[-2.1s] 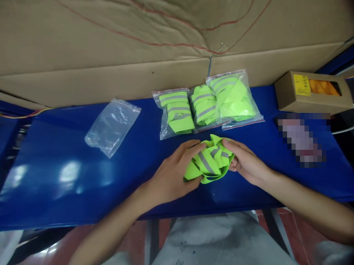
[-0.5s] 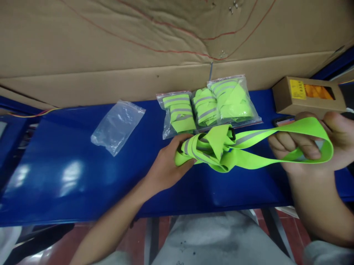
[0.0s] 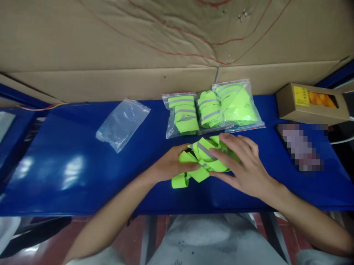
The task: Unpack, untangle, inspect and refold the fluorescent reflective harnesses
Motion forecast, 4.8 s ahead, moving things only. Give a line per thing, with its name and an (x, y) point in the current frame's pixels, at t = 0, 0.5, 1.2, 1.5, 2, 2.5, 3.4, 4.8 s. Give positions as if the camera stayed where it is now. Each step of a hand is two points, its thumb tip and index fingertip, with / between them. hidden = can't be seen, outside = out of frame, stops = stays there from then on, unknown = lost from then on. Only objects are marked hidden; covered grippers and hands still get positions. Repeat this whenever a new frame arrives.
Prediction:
fluorescent green reflective harness with black buckles: (204, 158) (223, 163) (199, 165) (198, 165) (201, 166) (217, 168) (205, 159) (217, 162)
left hand: (203, 161)/(200, 147) (194, 180)/(201, 150) (187, 178)/(200, 153) (191, 182)/(205, 154) (201, 175)/(210, 157) (196, 193)/(201, 179) (195, 161)/(199, 153) (208, 173)/(210, 158)
right hand: (215, 173)/(216, 148) (249, 143)/(249, 130) (232, 185)/(234, 150) (214, 178)/(208, 153) (214, 175)/(201, 169) (243, 142)/(241, 135) (217, 177)/(218, 155) (225, 155)/(227, 146)

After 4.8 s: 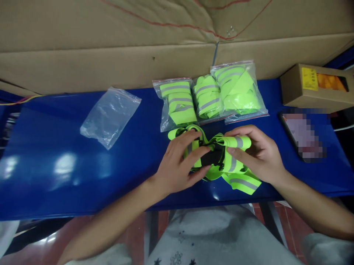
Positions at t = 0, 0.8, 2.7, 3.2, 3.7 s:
fluorescent green reflective harness with black buckles: (218, 156) (218, 159) (198, 133) (201, 107) (194, 147)
left hand: (208, 168)/(210, 151) (207, 170)/(208, 159) outside (2, 98)/(20, 109) (43, 90)/(49, 93)
right hand: (226, 148)/(229, 137) (225, 157)/(225, 148) unknown

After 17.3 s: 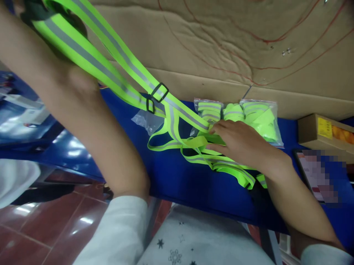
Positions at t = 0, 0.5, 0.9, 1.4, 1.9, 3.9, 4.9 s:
fluorescent green reflective harness with black buckles: (180, 132) (208, 138) (207, 134) (219, 147) (256, 126) (262, 120) (243, 123)
right hand: (208, 146)/(212, 138) (243, 128)/(236, 130) (242, 125)/(233, 127) (238, 115)/(227, 114) (316, 90)/(270, 47) unknown

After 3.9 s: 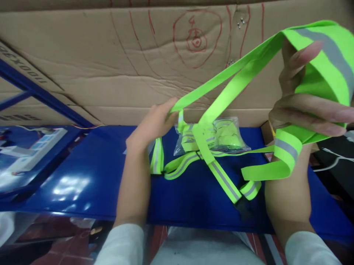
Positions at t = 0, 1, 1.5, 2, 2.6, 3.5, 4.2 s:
fluorescent green reflective harness with black buckles: (207, 136) (196, 141) (193, 148) (191, 148) (185, 142) (198, 143) (195, 143)
left hand: (182, 117)/(185, 113) (176, 116)/(182, 107) (185, 117)/(177, 116) (185, 124)/(174, 123) (163, 111)/(159, 111) (168, 121)/(164, 127) (142, 108)/(148, 106)
right hand: (297, 73)/(251, 77) (204, 159)/(196, 159) (182, 128)/(188, 123) (188, 129)/(184, 128) (179, 129)/(179, 124) (234, 95)/(221, 93) (250, 89)/(238, 80)

